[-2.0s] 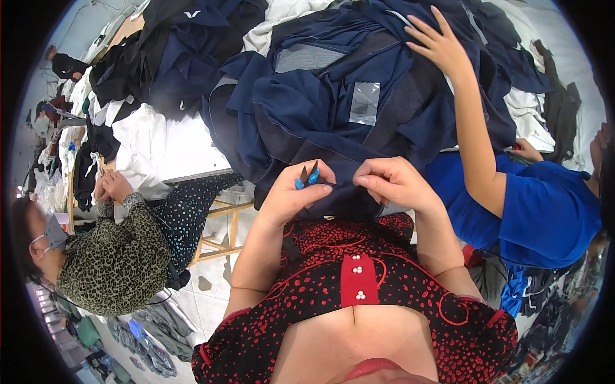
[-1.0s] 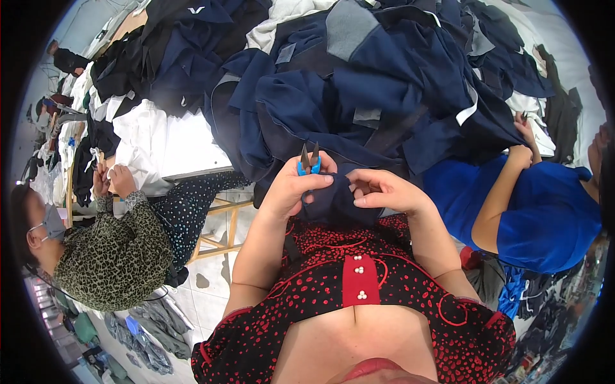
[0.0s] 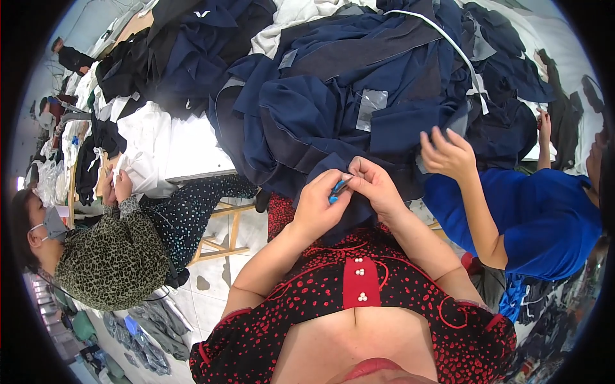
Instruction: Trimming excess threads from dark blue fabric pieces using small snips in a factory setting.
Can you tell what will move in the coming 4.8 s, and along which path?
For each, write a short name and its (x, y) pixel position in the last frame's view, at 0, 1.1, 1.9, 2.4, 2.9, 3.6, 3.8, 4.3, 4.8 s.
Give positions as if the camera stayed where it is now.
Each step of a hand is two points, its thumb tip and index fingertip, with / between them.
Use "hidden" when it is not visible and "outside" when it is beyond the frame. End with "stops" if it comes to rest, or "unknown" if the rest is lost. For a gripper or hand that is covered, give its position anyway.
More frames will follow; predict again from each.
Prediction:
blue-handled thread snips: (337, 190) (299, 173) (299, 171) (309, 176) (319, 189) (326, 179) (339, 178) (338, 153) (319, 136)
navy garment with grey panels: (309, 156) (320, 152) (319, 149) (322, 149) (324, 148) (332, 145) (332, 145) (332, 145) (336, 164)
left hand: (350, 189)/(347, 182) (318, 175)/(314, 170) (317, 172)/(316, 169) (327, 182)/(326, 179) (338, 200)/(337, 194) (343, 187)/(346, 180) (354, 192)/(356, 168) (352, 157)/(349, 160) (338, 138)/(336, 146)
right hand: (344, 178)/(354, 178) (383, 150)/(385, 166) (359, 166)/(355, 169) (379, 145)/(369, 151) (386, 144)/(376, 155) (419, 135)/(410, 149) (416, 136)/(408, 149) (425, 130)/(415, 134) (350, 185)/(341, 180)

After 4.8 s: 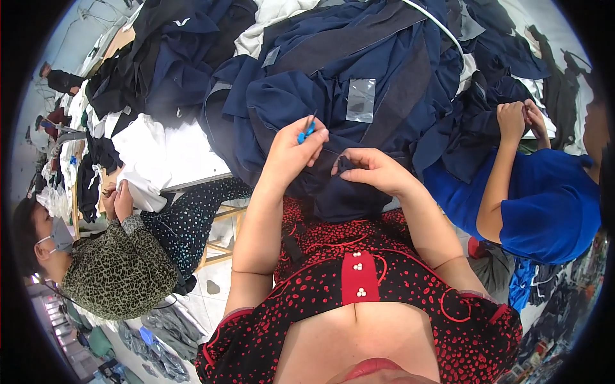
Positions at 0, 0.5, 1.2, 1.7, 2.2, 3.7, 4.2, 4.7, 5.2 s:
blue-handled thread snips: (307, 132) (324, 151) (285, 138) (306, 149) (320, 156) (313, 156) (316, 158) (325, 186) (330, 197)
navy garment with grey panels: (322, 158) (302, 139) (309, 154) (298, 147) (291, 149) (280, 151) (279, 157) (301, 157) (287, 162)
left hand: (325, 131)/(324, 140) (340, 156)/(338, 155) (304, 135)/(302, 138) (325, 155)/(324, 159) (339, 162)/(337, 160) (336, 160)/(337, 161) (339, 164)/(339, 164) (341, 193)/(335, 197) (343, 196)/(334, 183)
right hand: (342, 178)/(333, 174) (354, 176)/(343, 172) (355, 178)/(345, 167) (360, 179)/(351, 172) (361, 172)/(354, 158) (368, 172)/(358, 164) (352, 187)/(348, 194) (386, 222)/(378, 207) (344, 191)/(344, 190)

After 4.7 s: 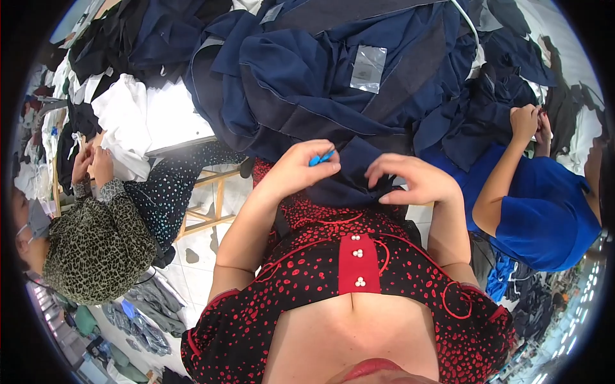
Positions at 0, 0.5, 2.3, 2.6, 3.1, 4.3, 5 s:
blue-handled thread snips: (322, 157) (327, 169) (295, 143) (300, 149) (305, 139) (319, 153) (301, 141)
navy garment with grey panels: (306, 123) (295, 125) (304, 121) (302, 122) (298, 117) (295, 120) (288, 123)
left hand: (339, 166)/(332, 169) (342, 170)/(334, 154) (318, 151)/(320, 150) (324, 153)/(325, 149) (333, 142)/(330, 141) (341, 157)/(335, 144) (318, 153)/(326, 147)
right hand: (385, 202)/(377, 185) (344, 165)/(344, 164) (371, 146)/(363, 153) (371, 144)/(360, 152) (358, 150)/(354, 165) (370, 136)/(363, 142) (339, 167)/(350, 155)

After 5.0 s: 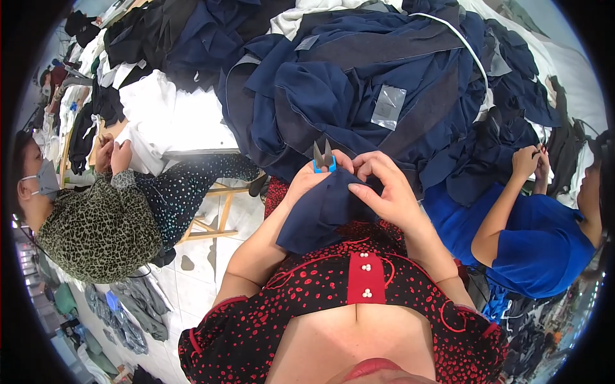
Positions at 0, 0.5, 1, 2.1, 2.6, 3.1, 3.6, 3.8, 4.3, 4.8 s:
blue-handled thread snips: (324, 161) (335, 175) (321, 168) (346, 168) (340, 176) (347, 174) (349, 173) (349, 173) (345, 171) (347, 167)
left hand: (338, 174)/(346, 170) (349, 184)/(356, 166) (343, 174)/(344, 157) (363, 177)/(358, 169) (351, 191)/(353, 161) (353, 187)/(350, 166) (353, 185)/(355, 164) (352, 184)/(354, 163) (349, 179)/(353, 161) (364, 186)/(378, 164)
right hand: (355, 189)/(365, 179) (369, 193)/(379, 185) (369, 189)/(365, 188) (364, 194)/(360, 191) (375, 176)/(369, 170) (373, 178)/(367, 172) (370, 179)/(365, 169) (370, 180)/(365, 170) (369, 178)/(365, 173) (377, 194)/(374, 188)

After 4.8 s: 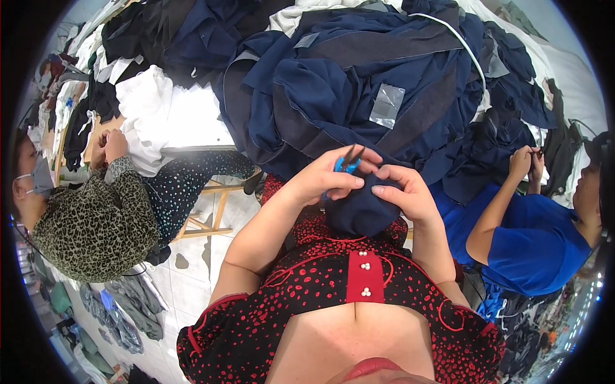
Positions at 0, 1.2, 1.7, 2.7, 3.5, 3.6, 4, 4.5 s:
blue-handled thread snips: (346, 164) (352, 174) (353, 177) (337, 184) (360, 176) (345, 167) (326, 194) (253, 141)
navy garment with grey panels: (315, 142) (318, 140) (318, 142) (332, 143) (360, 150) (360, 145) (340, 149) (335, 156)
left hand: (363, 183)/(377, 161) (358, 185)/(355, 171) (361, 186)/(363, 176) (353, 196)/(353, 192) (376, 183)/(377, 175) (364, 172)/(364, 165) (342, 208)/(345, 195) (267, 141)/(270, 134)
right hand: (376, 191)/(372, 185) (379, 159)/(375, 165) (380, 161)/(377, 169) (415, 150)/(406, 151) (469, 146)/(440, 143) (453, 147)/(427, 137) (388, 188)/(390, 148) (496, 147)/(502, 137)

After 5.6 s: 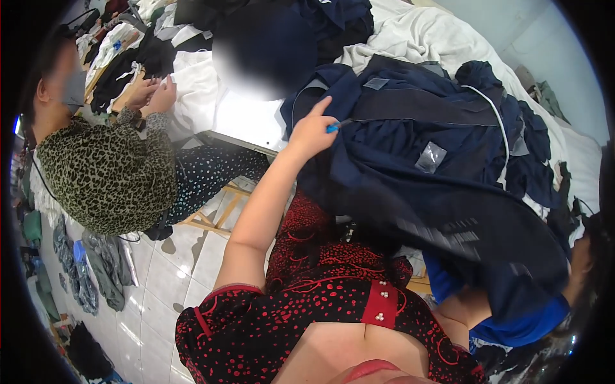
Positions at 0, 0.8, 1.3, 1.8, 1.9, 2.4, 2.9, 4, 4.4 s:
blue-handled thread snips: (334, 127) (246, 20) (375, 41) (502, 115) (518, 130) (354, 183) (348, 217) (365, 230) (351, 191)
navy garment with grey panels: (404, 192) (351, 164) (353, 177) (412, 210) (394, 203) (388, 218) (386, 231) (403, 223) (387, 218)
left hand: (333, 132)/(337, 126) outside unknown
right hand: (508, 259)/(525, 239) (379, 227)/(378, 193) (417, 212)/(413, 191) (428, 193)/(444, 165) (414, 213)/(437, 166) (467, 218)/(451, 203) (433, 244)/(432, 219) (465, 219)/(463, 226) (458, 211)/(459, 204)

